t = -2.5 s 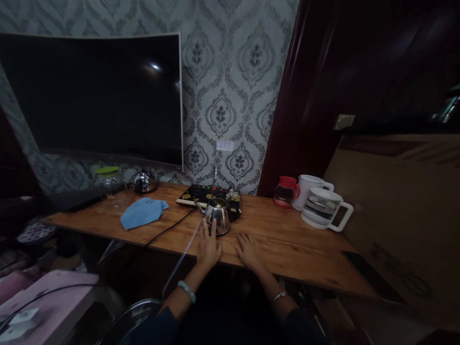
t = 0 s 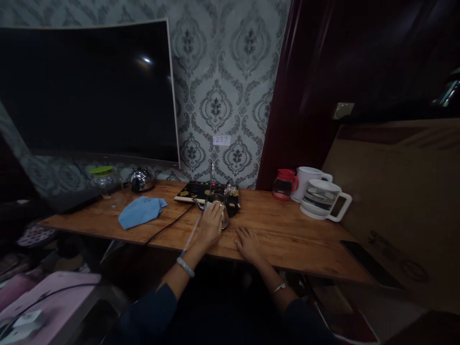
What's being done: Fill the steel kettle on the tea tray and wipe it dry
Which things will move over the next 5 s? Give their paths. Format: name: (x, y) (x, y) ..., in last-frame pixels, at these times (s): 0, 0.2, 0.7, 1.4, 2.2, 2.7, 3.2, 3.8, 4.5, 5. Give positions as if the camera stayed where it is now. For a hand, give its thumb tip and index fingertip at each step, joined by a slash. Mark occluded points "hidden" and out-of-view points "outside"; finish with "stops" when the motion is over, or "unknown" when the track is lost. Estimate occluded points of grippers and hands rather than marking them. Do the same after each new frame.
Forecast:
left hand: (219, 217)/(224, 208) (224, 221)/(227, 207) (218, 222)/(218, 205) (219, 221)/(213, 204) (217, 222)/(217, 202) (218, 222)/(213, 203) (217, 228)/(209, 208) (215, 238)/(214, 227) (219, 238)/(220, 238) (219, 239)/(219, 238)

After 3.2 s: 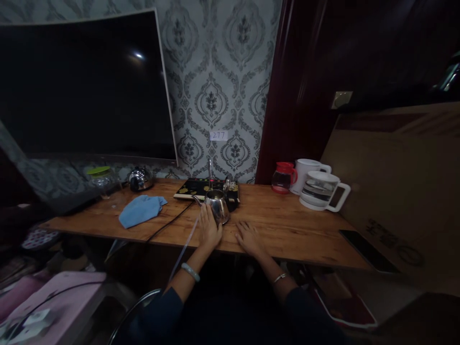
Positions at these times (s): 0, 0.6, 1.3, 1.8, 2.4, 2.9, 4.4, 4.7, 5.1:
left hand: (217, 223)/(208, 204) (215, 232)/(214, 222) (219, 232)/(220, 232) stops

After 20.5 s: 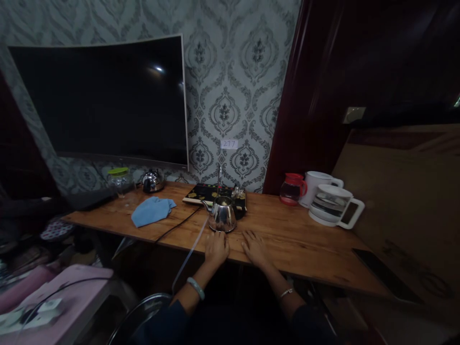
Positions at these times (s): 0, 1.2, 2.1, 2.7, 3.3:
light blue cloth: (152, 211) (152, 211) (176, 214) (195, 217) (206, 229)

